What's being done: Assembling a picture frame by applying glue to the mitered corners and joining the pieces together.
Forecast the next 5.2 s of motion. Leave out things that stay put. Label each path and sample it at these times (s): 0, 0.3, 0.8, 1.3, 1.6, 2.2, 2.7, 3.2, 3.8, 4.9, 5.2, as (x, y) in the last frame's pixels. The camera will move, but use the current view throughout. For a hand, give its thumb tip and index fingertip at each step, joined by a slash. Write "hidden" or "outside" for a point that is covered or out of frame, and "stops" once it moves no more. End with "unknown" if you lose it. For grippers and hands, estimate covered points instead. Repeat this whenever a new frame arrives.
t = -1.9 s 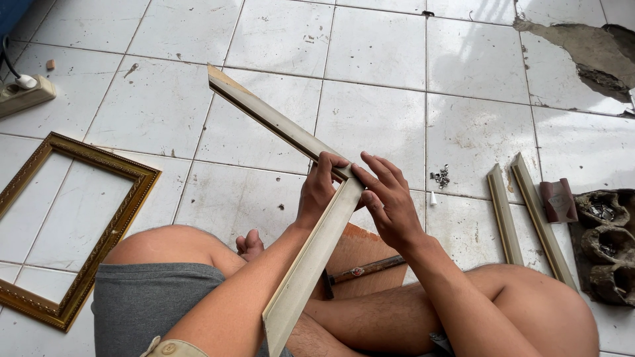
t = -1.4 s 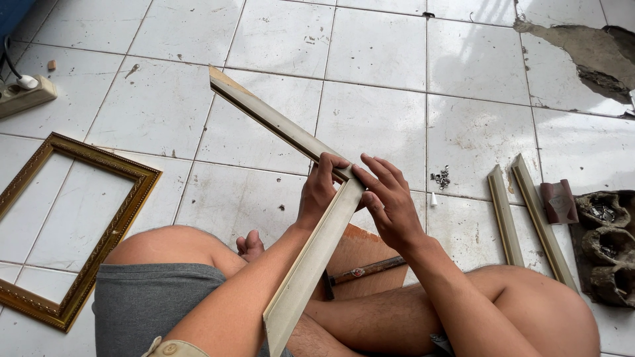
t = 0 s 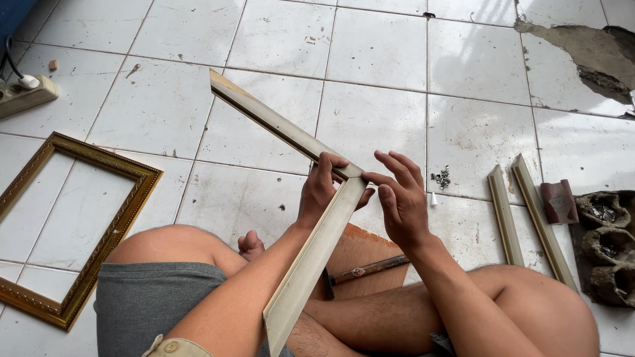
L-shaped gold picture frame section: (353, 178) (353, 178) (354, 178) (353, 178) (338, 183) (365, 180) (373, 194) (374, 193) (375, 192) (364, 195) (365, 196)
left hand: (369, 188)/(342, 165) (370, 189)/(341, 166) (369, 190)/(341, 166) (366, 187)/(341, 167) (340, 189)/(328, 172) (359, 169)/(321, 131) (361, 160)/(354, 173) (357, 159)/(345, 175) (356, 159)/(345, 177) (366, 167)/(352, 169) (370, 173)/(355, 169)

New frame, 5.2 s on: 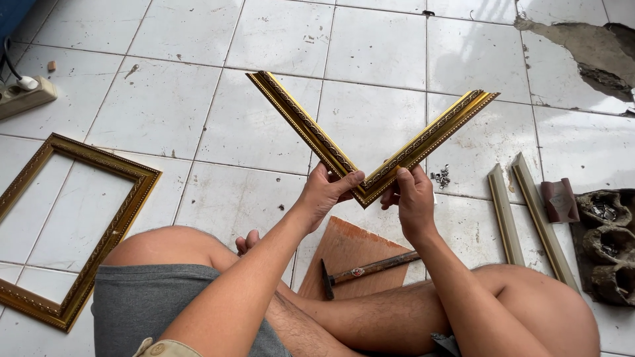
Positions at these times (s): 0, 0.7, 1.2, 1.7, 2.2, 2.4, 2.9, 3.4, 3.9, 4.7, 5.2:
L-shaped gold picture frame section: (364, 195) (363, 196) (363, 197) (364, 192) (366, 177) (354, 168) (351, 179) (353, 191) stops
small white glue bottle: (389, 191) (389, 191) (389, 191) (389, 191) (389, 191) (389, 191) (389, 191) (382, 186) (373, 196) stops
left hand: (368, 173)/(354, 169) (368, 173)/(353, 167) (367, 179)/(344, 167) (362, 170)/(338, 157) (382, 188)/(370, 156) (357, 166)/(348, 153) (323, 168)/(322, 165) (331, 177)/(315, 183) stops
right hand: (401, 170)/(392, 167) (399, 174)/(390, 167) (396, 168)/(388, 163) (401, 170)/(393, 165) (371, 183)/(379, 164) (369, 193)/(353, 168) (387, 197)/(388, 176) (377, 194)/(377, 187) (367, 204)/(367, 197) stops

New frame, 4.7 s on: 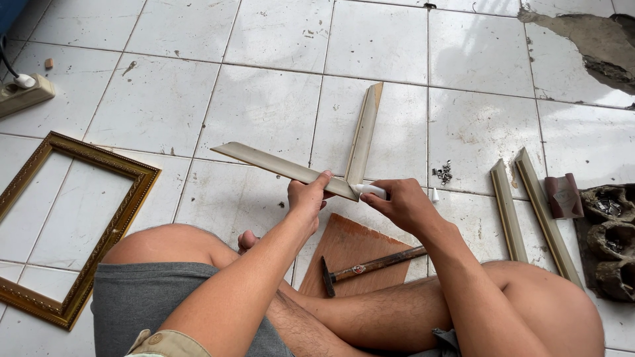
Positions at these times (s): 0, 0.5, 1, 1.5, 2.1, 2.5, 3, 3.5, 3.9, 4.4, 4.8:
L-shaped gold picture frame section: (351, 188) (350, 188) (349, 186) (350, 183) (362, 185) (369, 184) (363, 183) (372, 184) (371, 183) (367, 186) (359, 189)
small white glue bottle: (373, 191) (373, 193) (390, 177) (387, 191) stops
left hand: (331, 174)/(314, 178) (329, 175)/(313, 179) (325, 171)/(312, 175) (325, 170)/(315, 175) (340, 169)/(329, 173) (356, 161)/(340, 160) (348, 158)/(338, 158) (352, 156)/(344, 155) (349, 151)/(343, 152) (354, 163)/(339, 153) (350, 180)/(331, 169)
right hand: (366, 198)/(366, 191) (367, 200)/(365, 196) (386, 181)/(386, 172) (411, 190)/(402, 167) (366, 177)/(364, 199) (371, 172)/(376, 193) (359, 175)/(367, 191) (391, 161)/(375, 189) (385, 162)/(377, 188) (377, 166)/(372, 191) (366, 173)/(359, 198)

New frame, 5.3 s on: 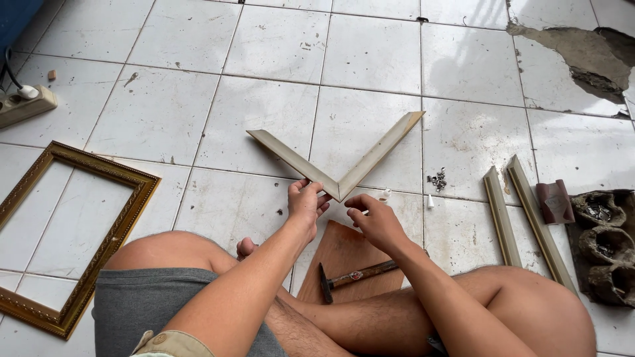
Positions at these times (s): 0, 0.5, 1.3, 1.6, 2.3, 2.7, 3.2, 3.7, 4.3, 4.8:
L-shaped gold picture frame section: (339, 191) (341, 188) (340, 175) stops
left hand: (323, 184)/(307, 181) (334, 197)/(317, 177) (333, 225)/(341, 185) (333, 222)/(341, 182) (336, 222)/(341, 182) (335, 222)/(340, 182) (336, 222)/(340, 182) (343, 218)/(340, 186) (344, 224)/(339, 186) (337, 223)/(338, 186)
right hand: (349, 210)/(346, 203) (346, 224)/(343, 215) (408, 160)/(406, 158) (459, 176)/(458, 170) (440, 178)/(438, 175) (455, 172)/(454, 165) (448, 168)/(447, 167) (433, 140)/(436, 132) (355, 161)/(354, 157) (345, 175)/(343, 168)

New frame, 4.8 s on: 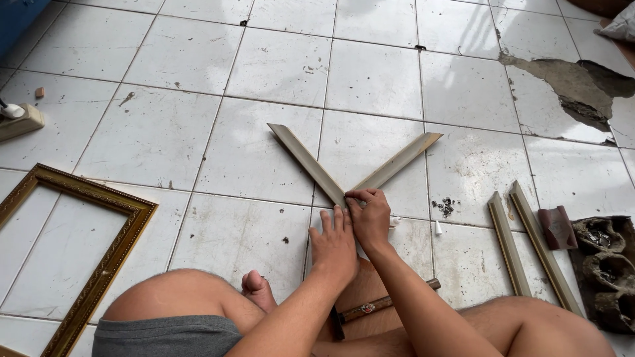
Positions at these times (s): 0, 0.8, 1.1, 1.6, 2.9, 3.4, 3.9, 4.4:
small hammer with wooden handle: (377, 305) (377, 305) (377, 305) (377, 305) (377, 305) (387, 223) (364, 203) (362, 202)
left hand: (345, 252)/(344, 213) (343, 253)/(344, 213) (344, 252)/(344, 212) (351, 250)/(345, 213) (346, 243)/(337, 206) (339, 239)/(333, 203) (338, 241)/(344, 206) (339, 241)/(343, 206)
right hand: (351, 201)/(349, 194) (350, 199)/(348, 191) (350, 198)/(349, 190) (428, 207)/(424, 189) (373, 281)/(376, 260) (386, 238)/(385, 221) (372, 222)/(360, 191) (370, 223)/(359, 193)

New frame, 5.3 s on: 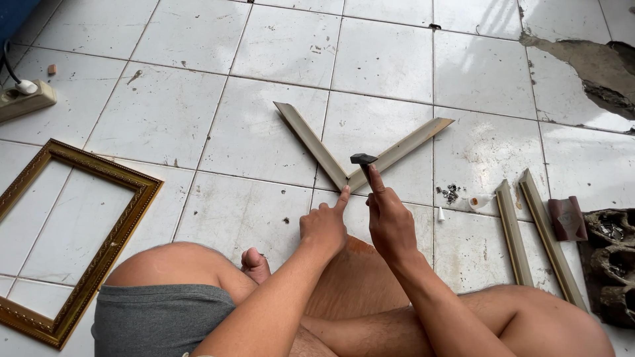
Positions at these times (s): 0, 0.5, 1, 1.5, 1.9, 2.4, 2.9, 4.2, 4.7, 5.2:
L-shaped gold picture frame section: (347, 182) (347, 182) (347, 182) (347, 182) (347, 182) (347, 182) (342, 188) (360, 190) (367, 187) (367, 187)
small hammer with wooden handle: (371, 178) (370, 181) (362, 188) (370, 181) (365, 183) (367, 192) (374, 249) (377, 259) stops
left hand: (338, 223)/(344, 189) (337, 223)/(345, 190) (339, 224)/(345, 189) (337, 223)/(345, 190) (339, 224)/(345, 190) (340, 225)/(346, 190) (328, 183)/(328, 174) (344, 171)/(339, 168) (365, 209)/(361, 204) (312, 257)/(310, 231)
right hand: (374, 199)/(371, 165) (371, 201)/(369, 168) (368, 208)/(358, 177) (373, 202)/(370, 168) (369, 203)/(364, 170) (368, 207)/(367, 184) (365, 257)/(373, 253) (371, 194)/(362, 199) (383, 196)/(377, 191) outside

